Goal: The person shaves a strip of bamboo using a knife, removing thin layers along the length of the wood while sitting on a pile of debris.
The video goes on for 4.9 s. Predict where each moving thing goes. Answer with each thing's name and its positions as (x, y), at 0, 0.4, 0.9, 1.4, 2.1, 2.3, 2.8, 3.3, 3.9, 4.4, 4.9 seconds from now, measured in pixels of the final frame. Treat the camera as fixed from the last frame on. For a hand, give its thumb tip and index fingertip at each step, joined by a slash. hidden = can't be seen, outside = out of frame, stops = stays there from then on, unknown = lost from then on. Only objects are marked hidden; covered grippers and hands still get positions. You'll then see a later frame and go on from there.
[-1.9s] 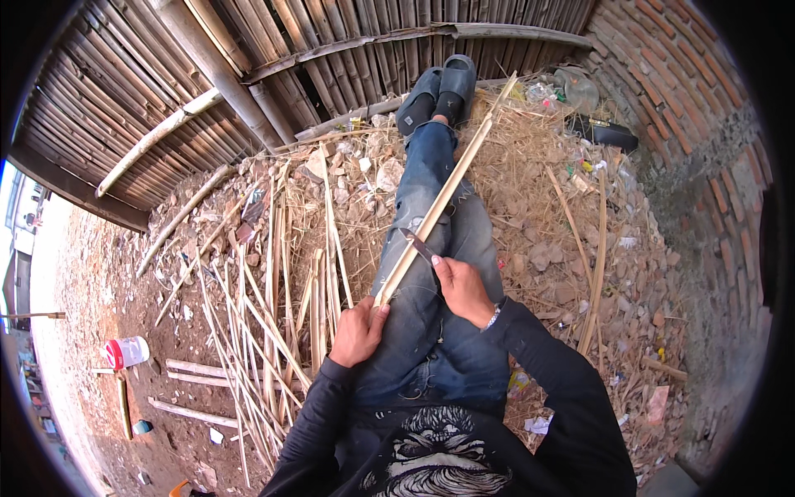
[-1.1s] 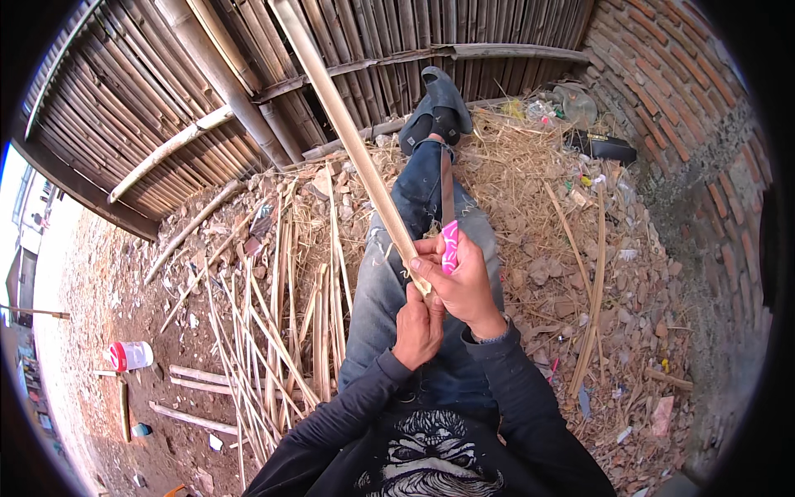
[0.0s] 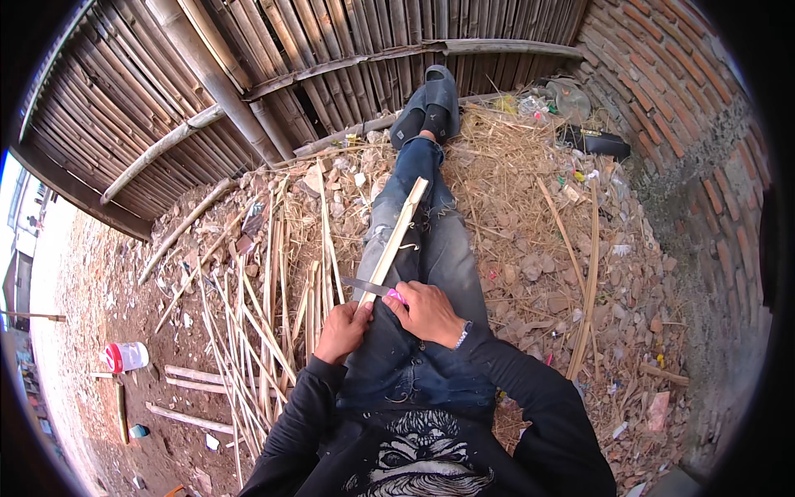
long pale bamboo strip: (361, 308) (360, 321) (362, 325) (367, 318) (365, 319) (345, 323) (380, 285) (399, 251) (410, 218) (412, 224) (408, 235)
knife with pink handle: (384, 292) (411, 257) (404, 261) (381, 251) (416, 176) (484, 156) (424, 228) (482, 162) (415, 300) (414, 315) (409, 329)
left hand: (367, 305)/(366, 324) (361, 326)/(358, 346) (361, 336)/(361, 357) (364, 334)/(361, 352) (360, 338)/(357, 356) (341, 342)/(338, 358) (370, 308)/(371, 325) (328, 342)/(329, 346) (377, 302)/(368, 289) (372, 310)/(366, 298) (364, 333)/(357, 318)
right hand: (385, 299)/(401, 297) (412, 258)/(433, 262) (397, 277)/(421, 271) (390, 250)/(393, 244) (406, 202)/(423, 202) (460, 170)/(476, 176) (403, 237)/(431, 244) (456, 172)/(467, 186) (412, 305)/(429, 316) (412, 319)/(429, 328) (405, 337)/(426, 340)

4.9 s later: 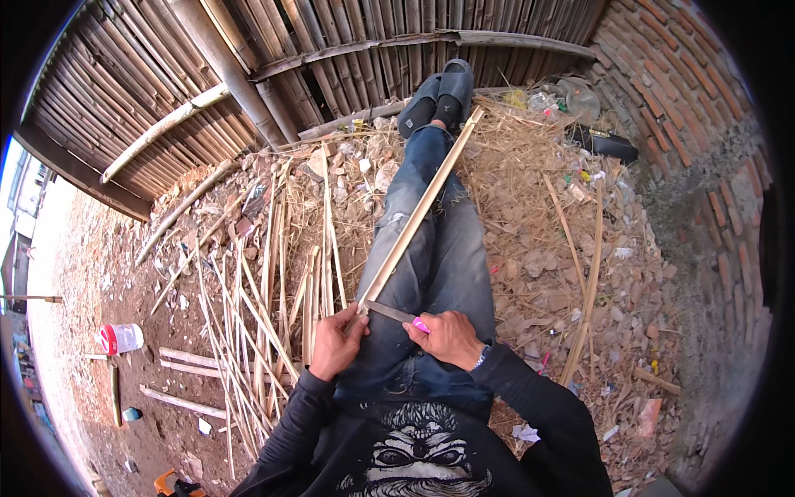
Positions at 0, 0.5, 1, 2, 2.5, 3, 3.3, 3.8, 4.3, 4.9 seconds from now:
long pale bamboo strip: (414, 224) (402, 244) (392, 263) (373, 288) (361, 308) (392, 267) (372, 286) (368, 293) stops
knife with pink handle: (410, 319) (419, 305) (422, 297) (435, 289) (494, 253) (437, 292) (441, 281) (446, 269) (447, 268) (444, 279)
left hand: (364, 321)/(357, 306) (342, 349)/(340, 339) (315, 377)/(316, 366) (292, 403)/(294, 394) (273, 414)/(276, 405) (312, 381)/(315, 371) (287, 399)/(288, 387) (283, 407)/(285, 400) stops
right hand: (406, 328)/(426, 332) (413, 313)/(430, 322) (424, 297)/(438, 309) (431, 293)/(447, 306) (483, 254)/(492, 269) (433, 298)/(449, 311) (438, 283)/(454, 298) (441, 275)/(454, 290) (440, 275)/(455, 289) (447, 279)/(464, 287)

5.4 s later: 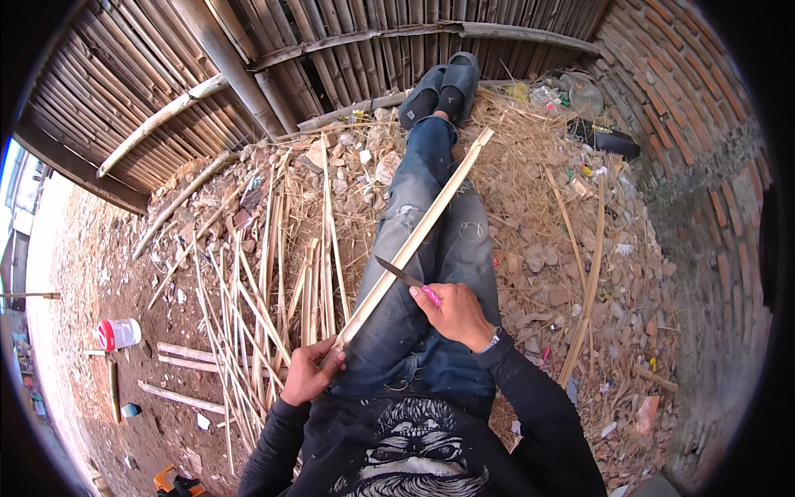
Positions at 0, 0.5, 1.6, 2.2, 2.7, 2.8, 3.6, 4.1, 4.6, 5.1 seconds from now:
long pale bamboo strip: (407, 251) (423, 230) (416, 230) (411, 244) (358, 258) (342, 231) (426, 155) (434, 195) (426, 205) (417, 225)
knife with pink handle: (419, 286) (384, 309) (419, 284) (479, 240) (455, 221) (469, 219) (434, 234) (423, 303) (414, 310) (418, 311)
left hand: (342, 356)/(341, 342) (369, 323)/(365, 311) (360, 332)/(352, 317) (344, 333)/(330, 316) (269, 276)/(262, 248) (255, 238)/(242, 203) (368, 270)/(378, 273) (385, 290)/(379, 265) (374, 298)/(369, 282) (364, 326)/(361, 312)
right hand: (415, 290)/(432, 305) (382, 315)/(405, 325) (418, 290)/(439, 300) (460, 255)/(479, 270) (449, 245)/(455, 240) (453, 234)/(454, 237) (438, 240)/(450, 264) (419, 310)/(438, 321) stops

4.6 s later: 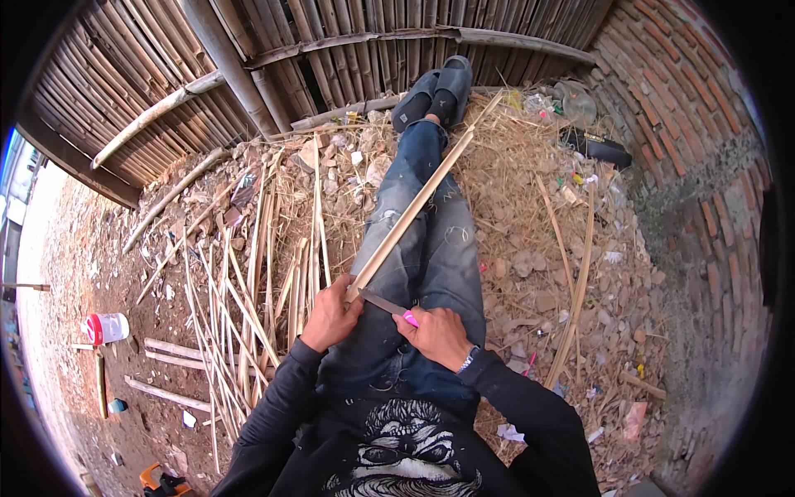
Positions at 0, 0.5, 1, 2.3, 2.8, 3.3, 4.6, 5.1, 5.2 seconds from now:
long pale bamboo strip: (415, 207) (405, 228) (390, 251) (360, 284) (390, 255) (380, 268) (385, 256) (401, 234) (401, 232)
knife with pink handle: (400, 312) (404, 313) (408, 306) (420, 299) (408, 314) (400, 320) (418, 258) (457, 200) (458, 184)
left hand: (361, 298)/(356, 283) (350, 326)/(347, 312) (308, 369)/(306, 355) (259, 404)/(263, 397) (306, 370)/(311, 360) (282, 387)/(284, 371) (296, 383)/(299, 370) (315, 362)/(316, 349) (313, 359)/(314, 347)
right hand: (397, 317)/(418, 325) (402, 316)/(421, 323) (403, 313)/(422, 319) (418, 309)/(424, 315) (405, 321)/(418, 331) (399, 328)/(414, 332) (415, 266)/(429, 279) (423, 216)/(443, 226) (425, 200)/(445, 209)

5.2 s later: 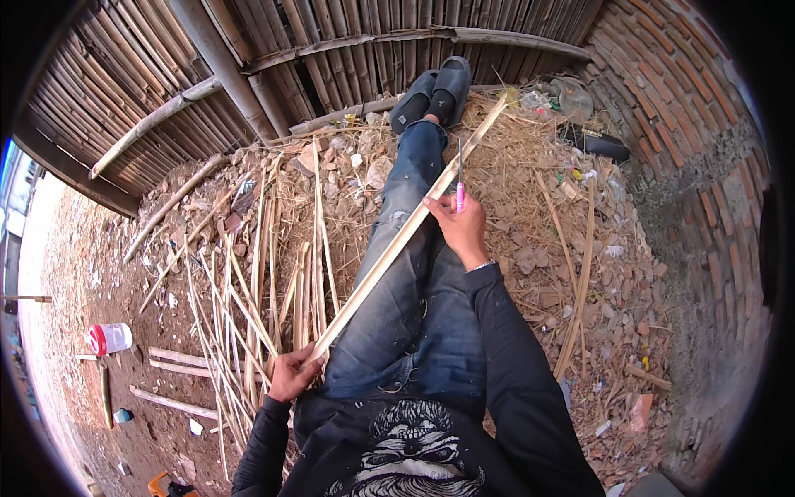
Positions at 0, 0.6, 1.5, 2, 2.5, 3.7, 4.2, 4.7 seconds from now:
long pale bamboo strip: (405, 234) (403, 225) (405, 228) (406, 234) (414, 211) (428, 98) (430, 75) (367, 59)
knife with pink handle: (461, 184) (435, 191) (403, 260) (414, 245) (474, 204) (525, 10) (472, 37) (508, 104)
left hand: (321, 363)/(321, 351) (342, 322)/(332, 310) (347, 321)/(338, 313) (346, 329)/(338, 320) (341, 324)/(335, 316) (347, 253)/(338, 197) (448, 131)/(450, 117) (383, 71)/(382, 66)
right hand: (428, 201)/(448, 209) (417, 208)/(434, 222) (398, 268)/(421, 273) (414, 246)/(435, 258) (462, 202)/(470, 222) (452, 35)/(510, 70) (437, 64)/(448, 71) (490, 121)/(490, 116)

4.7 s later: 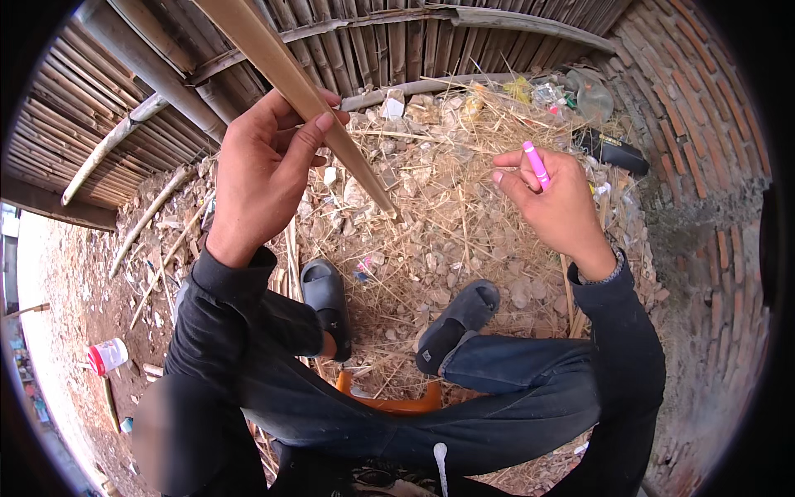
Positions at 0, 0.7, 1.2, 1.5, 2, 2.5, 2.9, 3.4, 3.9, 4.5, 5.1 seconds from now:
long pale bamboo strip: (304, 97) (306, 106) (302, 112) (349, 101) (416, 125) (480, 149) (479, 125) (350, 54) (396, 243) (386, 231) (367, 262)
knife with pink handle: (530, 154) (489, 151) (392, 178) (404, 192) (520, 114) (502, 145) (490, 148) (527, 101) (624, 123) (431, 206) (506, 144)
left hand: (330, 119)/(333, 103) (320, 165)/(323, 143) (343, 156)/(307, 96) (362, 182)/(348, 145) (391, 253)/(383, 238) (396, 275)/(384, 272) (407, 273)/(393, 261) (340, 128)/(351, 95) (301, 347)/(318, 359) (366, 272)/(389, 289) (347, 294)/(352, 328)
right hand: (500, 180)/(502, 170) (437, 220)/(465, 218) (372, 239)/(382, 209) (383, 238)/(393, 228) (443, 156)/(483, 162) (419, 199)/(443, 175) (427, 195)/(430, 183) (472, 130)/(464, 141) (532, 134)/(566, 139) (430, 231)/(445, 237) (498, 161)/(509, 172)

